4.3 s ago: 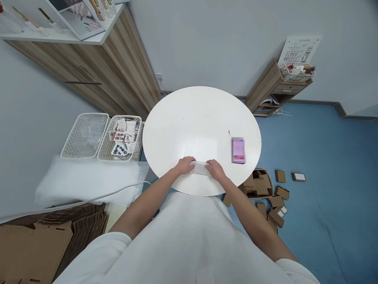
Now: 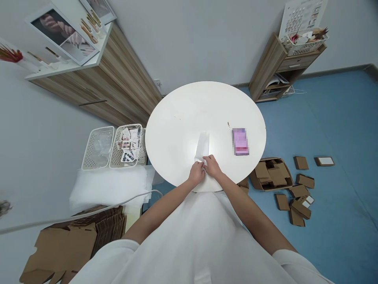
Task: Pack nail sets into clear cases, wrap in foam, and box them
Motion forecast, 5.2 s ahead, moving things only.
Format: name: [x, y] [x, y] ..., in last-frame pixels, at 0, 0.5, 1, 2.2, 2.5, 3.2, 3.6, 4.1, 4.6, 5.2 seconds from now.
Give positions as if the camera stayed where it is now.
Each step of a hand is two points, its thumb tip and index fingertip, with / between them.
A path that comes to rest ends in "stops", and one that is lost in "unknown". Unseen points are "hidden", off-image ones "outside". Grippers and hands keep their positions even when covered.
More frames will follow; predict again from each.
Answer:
white foam-wrapped nail case: [201, 159] [200, 160] [202, 158] [204, 159] [203, 157] [204, 158] [203, 157] [194, 155] [164, 146] [158, 144]
left hand: [202, 171]/[205, 165] [203, 174]/[205, 168] [200, 171]/[203, 159] [199, 163]/[197, 161] [198, 162]/[198, 159] [197, 158]/[193, 154] [196, 158]/[195, 154] [189, 159]/[187, 155] [159, 154]/[158, 147] [154, 152]/[152, 144]
right hand: [206, 166]/[203, 158] [204, 159]/[204, 159] [203, 171]/[201, 157] [207, 164]/[207, 162] [207, 161]/[208, 160] [210, 160]/[214, 155] [210, 160]/[210, 154] [200, 159]/[200, 151] [165, 152]/[168, 144] unknown

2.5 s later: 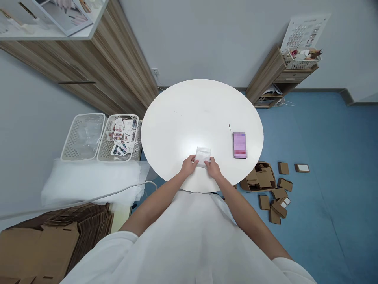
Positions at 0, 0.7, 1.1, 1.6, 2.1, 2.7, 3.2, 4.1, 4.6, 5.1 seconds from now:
white foam-wrapped nail case: [203, 157] [203, 157] [203, 157] [194, 154] [162, 142] [156, 140] stops
brown cardboard mailer box: [35, 254] [35, 254] [35, 254] [35, 254] [35, 254] [35, 254] [35, 254] [35, 254] [35, 254] [40, 262]
left hand: [197, 161]/[197, 158] [197, 157]/[192, 153] [196, 157]/[195, 153] [188, 158]/[187, 154] [157, 150]/[155, 142] [151, 148]/[149, 138] [150, 157]/[146, 148] [148, 174]/[147, 169] [100, 237]/[96, 234] [72, 254]/[70, 253]
right hand: [206, 161]/[207, 160] [210, 160]/[213, 156] [209, 161]/[209, 155] [200, 159]/[200, 151] [164, 149]/[167, 140] unknown

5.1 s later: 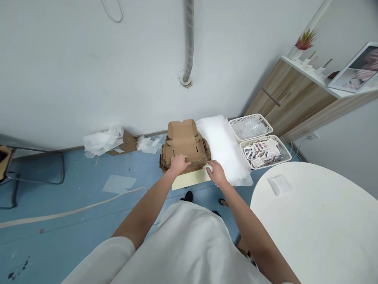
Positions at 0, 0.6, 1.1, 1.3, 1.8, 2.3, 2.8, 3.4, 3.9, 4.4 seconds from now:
brown cardboard mailer box: [184, 148] [184, 142] [183, 140] [183, 140] [183, 144] [186, 140] [233, 165] [314, 262] [308, 262] [306, 258]
left hand: [191, 163]/[188, 159] [185, 156]/[186, 159] [179, 157]/[182, 158] [179, 158]/[182, 158] [181, 162]/[175, 151] [171, 148]/[164, 142] [209, 159]/[210, 155] [282, 227]/[279, 225] [285, 233]/[281, 230] [281, 224]/[279, 211]
right hand: [208, 168]/[206, 162] [200, 151]/[205, 145] [200, 148]/[212, 142] [197, 146]/[209, 141] [195, 146]/[194, 146] [200, 143]/[201, 138] [256, 183]/[256, 178] outside outside outside

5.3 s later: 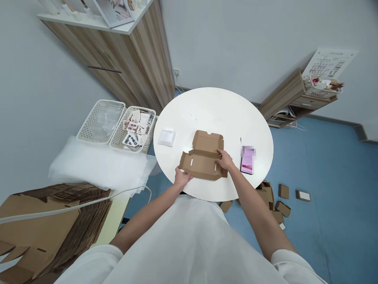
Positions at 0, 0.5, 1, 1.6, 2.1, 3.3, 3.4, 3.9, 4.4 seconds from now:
left hand: [193, 172]/[181, 167] [193, 171]/[183, 166] [191, 170]/[183, 166] [187, 168]/[186, 164] [191, 166]/[190, 164] [190, 169]/[189, 168] [191, 168]/[189, 167] [201, 182]/[201, 157] [200, 181]/[201, 158]
right hand: [217, 160]/[217, 151] [209, 167]/[216, 155] [206, 182]/[213, 159] [208, 178]/[212, 160] [206, 179]/[210, 159] [210, 183]/[210, 161] [211, 182]/[210, 161] [211, 184]/[211, 161] [223, 177]/[228, 170]

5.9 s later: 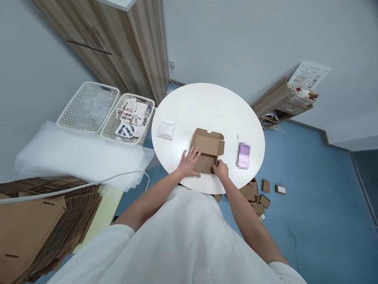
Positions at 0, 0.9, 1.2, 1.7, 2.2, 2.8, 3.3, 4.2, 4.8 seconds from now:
white foam-wrapped nail case: [166, 130] [166, 130] [166, 130] [166, 130] [166, 130] [167, 131] [168, 134] [215, 156] [212, 159]
brown cardboard mailer box: [206, 156] [207, 155] [207, 155] [214, 154] [216, 151] stops
left hand: [201, 176]/[201, 153] [193, 162]/[193, 158] [194, 162]/[192, 157] [203, 162]/[203, 158] [182, 153]/[178, 150] [158, 132]/[154, 128] [162, 133]/[163, 131] [210, 158]/[210, 152] [207, 164]/[208, 161]
right hand: [215, 166]/[216, 165] [215, 164]/[218, 163] [216, 163]/[219, 163] [224, 164]/[223, 163] [228, 168]/[236, 159] [175, 134]/[178, 132] [173, 136]/[174, 132] [221, 162]/[222, 159] [217, 164]/[215, 160]

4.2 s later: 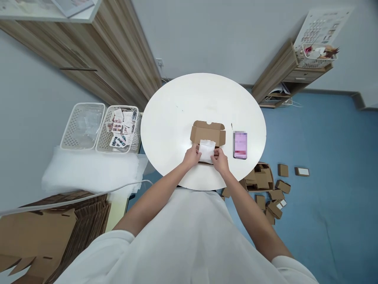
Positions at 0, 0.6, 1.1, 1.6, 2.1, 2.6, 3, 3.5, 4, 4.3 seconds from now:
brown cardboard mailer box: [208, 140] [208, 140] [208, 140] [206, 145] [204, 143] [202, 152] [202, 151] [201, 154] stops
left hand: [200, 154]/[200, 148] [199, 161]/[201, 157] [187, 136]/[187, 138] [185, 123]/[192, 131] [179, 126]/[191, 131] [177, 134]/[193, 141] [181, 134]/[192, 141] [190, 152]/[189, 145] [189, 156]/[186, 148] [188, 162]/[189, 155]
right hand: [213, 157]/[213, 153] [211, 159]/[209, 155] [229, 146]/[230, 144] [233, 130]/[224, 133] [221, 141]/[222, 133] [220, 154]/[217, 144] [220, 152]/[216, 143] [220, 155]/[218, 150] [215, 160]/[218, 153] [213, 167]/[215, 158]

